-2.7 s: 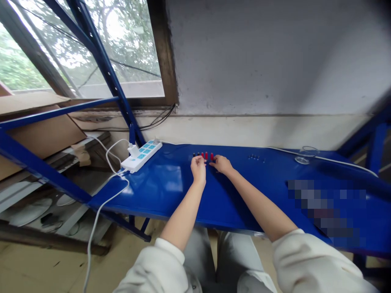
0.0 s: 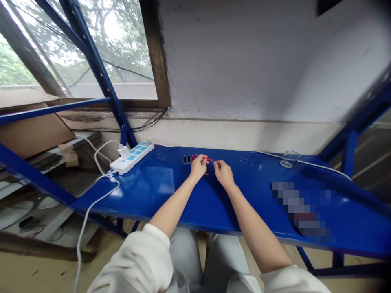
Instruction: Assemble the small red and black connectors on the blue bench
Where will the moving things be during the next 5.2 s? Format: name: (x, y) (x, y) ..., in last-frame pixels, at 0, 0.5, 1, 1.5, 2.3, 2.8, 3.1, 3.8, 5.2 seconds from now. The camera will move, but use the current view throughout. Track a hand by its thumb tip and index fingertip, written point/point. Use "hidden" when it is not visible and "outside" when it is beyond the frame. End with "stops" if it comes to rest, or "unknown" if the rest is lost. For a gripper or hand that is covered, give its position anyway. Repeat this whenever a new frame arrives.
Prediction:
red connector sleeve: (209, 160) (212, 163) (204, 161) (204, 167) (214, 165) (220, 155) stops
red connector sleeve: (196, 158) (196, 158) (196, 158) (196, 158) (196, 158) (196, 158) (196, 158) (196, 158) (212, 163)
silver metal plug: hidden hidden (212, 161) (206, 161) hidden hidden hidden (224, 156) (224, 156)
left hand: (205, 160)/(207, 158) (209, 161)/(209, 163) (200, 157)/(202, 165) (205, 159)/(204, 165) (205, 165)/(207, 166) (209, 169)/(212, 171) (210, 169)/(212, 172) (209, 169)/(211, 169) (211, 162)/(210, 161)
right hand: (215, 163)/(214, 165) (218, 159)/(217, 168) (220, 158)/(219, 168) (206, 166)/(208, 168) (213, 166)/(214, 168) (220, 159)/(222, 160) (221, 160)/(222, 159) (223, 162)/(223, 161) (219, 158)/(218, 170)

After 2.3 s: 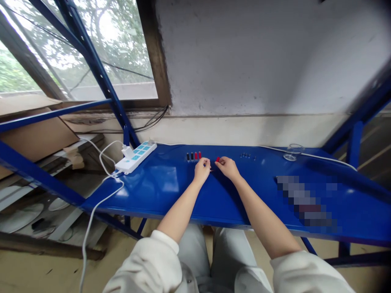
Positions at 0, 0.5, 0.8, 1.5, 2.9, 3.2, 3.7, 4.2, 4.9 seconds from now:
red connector sleeve: (218, 160) (224, 151) stops
red connector sleeve: (200, 155) (200, 155) (200, 155) (200, 155) (216, 159) (217, 160) (211, 159) (209, 158) (203, 157)
left hand: (209, 162)/(211, 162) (213, 165)/(215, 167) (214, 165)/(216, 168) (213, 165)/(215, 165) (215, 158)/(213, 158) (214, 157)/(213, 160) (208, 154)/(208, 160) (205, 154)/(207, 160) (197, 152)/(200, 158)
right hand: (217, 162)/(218, 164) (224, 156)/(225, 156) (224, 156)/(225, 155) (226, 158)/(226, 157) (223, 154)/(222, 165) (223, 155)/(222, 165) (215, 160)/(215, 162) stops

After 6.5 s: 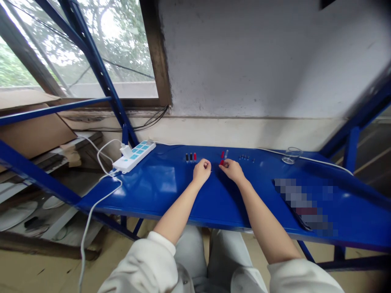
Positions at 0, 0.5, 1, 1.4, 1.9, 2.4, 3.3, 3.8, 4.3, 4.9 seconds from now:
red connector sleeve: (195, 156) (195, 156) (195, 156) (195, 156) (195, 156) (201, 157) (214, 159) (214, 160) (209, 159) (201, 159)
left hand: (209, 165)/(210, 166) (210, 167)/(212, 168) (212, 168)/(214, 168) (212, 168)/(214, 168) (210, 167)/(211, 164) (198, 163)/(193, 150) (210, 159)/(210, 157) (210, 158)/(211, 162) (204, 155)/(205, 163) (197, 153)/(200, 159)
right hand: (220, 166)/(222, 167) (224, 162)/(225, 163) (222, 160)/(224, 161) (224, 161)/(225, 161) (226, 161)/(227, 162) (225, 161)/(227, 162) (220, 155)/(219, 165) (219, 156)/(220, 165) unknown

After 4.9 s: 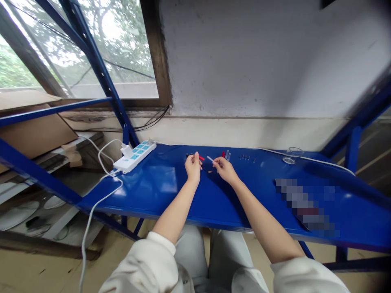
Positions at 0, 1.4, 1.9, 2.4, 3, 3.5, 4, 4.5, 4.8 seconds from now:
red connector sleeve: (202, 159) (223, 159) stops
black connector sleeve: (192, 156) (192, 156) (192, 156) (192, 156) (197, 158) (202, 159) (213, 160) (213, 159) (210, 159)
silver metal plug: (211, 159) hidden hidden (231, 159) stops
left hand: (198, 153)/(200, 159) (212, 166)/(215, 166) (212, 167)/(215, 166) (209, 166)/(211, 163) (195, 160)/(192, 152) (201, 159)/(202, 157) (210, 159)/(211, 159) (208, 158)/(209, 160) (207, 155)/(208, 161)
right hand: (214, 162)/(214, 163) (224, 163)/(225, 165) (223, 163)/(226, 165) (228, 164)/(229, 166) (225, 164)/(229, 168) (215, 160)/(215, 169) unknown

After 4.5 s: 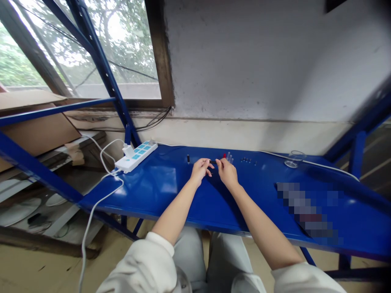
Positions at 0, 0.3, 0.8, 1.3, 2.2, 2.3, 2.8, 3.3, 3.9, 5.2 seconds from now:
black connector sleeve: (214, 161) (210, 161) (204, 160) (210, 165) (215, 168) (217, 168) (223, 165) stops
black connector sleeve: (188, 158) (188, 158) (188, 158) (188, 158) (188, 158) (188, 158) (188, 158) (188, 158) (188, 158) (209, 161)
silver metal plug: hidden hidden (211, 164) (212, 166) (232, 166) stops
left hand: (209, 160)/(210, 161) (208, 157)/(209, 163) (201, 155)/(203, 164) (210, 160)/(211, 163) (218, 170)/(217, 168) (220, 170)/(219, 169) (225, 168)/(222, 168) (225, 169)/(222, 169) (223, 168)/(220, 160) (208, 161)/(207, 160)
right hand: (217, 161)/(218, 166) (216, 161)/(217, 165) (212, 165)/(212, 163) (214, 168)/(211, 166) (230, 168)/(231, 170) (230, 168)/(232, 170) (230, 169)/(232, 170) (230, 170)/(233, 170) (230, 171)/(233, 170) (212, 164)/(212, 173)

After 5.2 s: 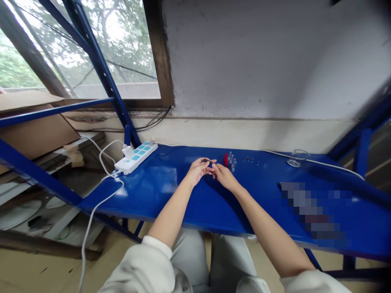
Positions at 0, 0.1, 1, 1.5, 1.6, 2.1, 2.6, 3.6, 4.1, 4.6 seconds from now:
black connector sleeve: (210, 161) (211, 161) (209, 163) (209, 162) (209, 162) (207, 159) (220, 166) (227, 167) (223, 163) (223, 161)
silver metal plug: hidden hidden hidden hidden hidden (212, 163) (233, 168) (235, 170) (229, 169) hidden
left hand: (209, 161)/(208, 160) (211, 163)/(209, 161) (207, 158)/(208, 159) (206, 157)/(207, 159) (206, 157)/(207, 159) (208, 159)/(209, 158) (223, 169)/(221, 167) (228, 171)/(231, 167) (224, 163)/(224, 159) (224, 162)/(228, 157)
right hand: (214, 165)/(214, 174) (216, 163)/(214, 172) (215, 165)/(212, 165) (215, 165)/(213, 163) (215, 165)/(213, 163) (214, 167)/(212, 165) (233, 173)/(233, 173) (234, 174)/(235, 173) (229, 175)/(226, 174) (225, 172)/(223, 171)

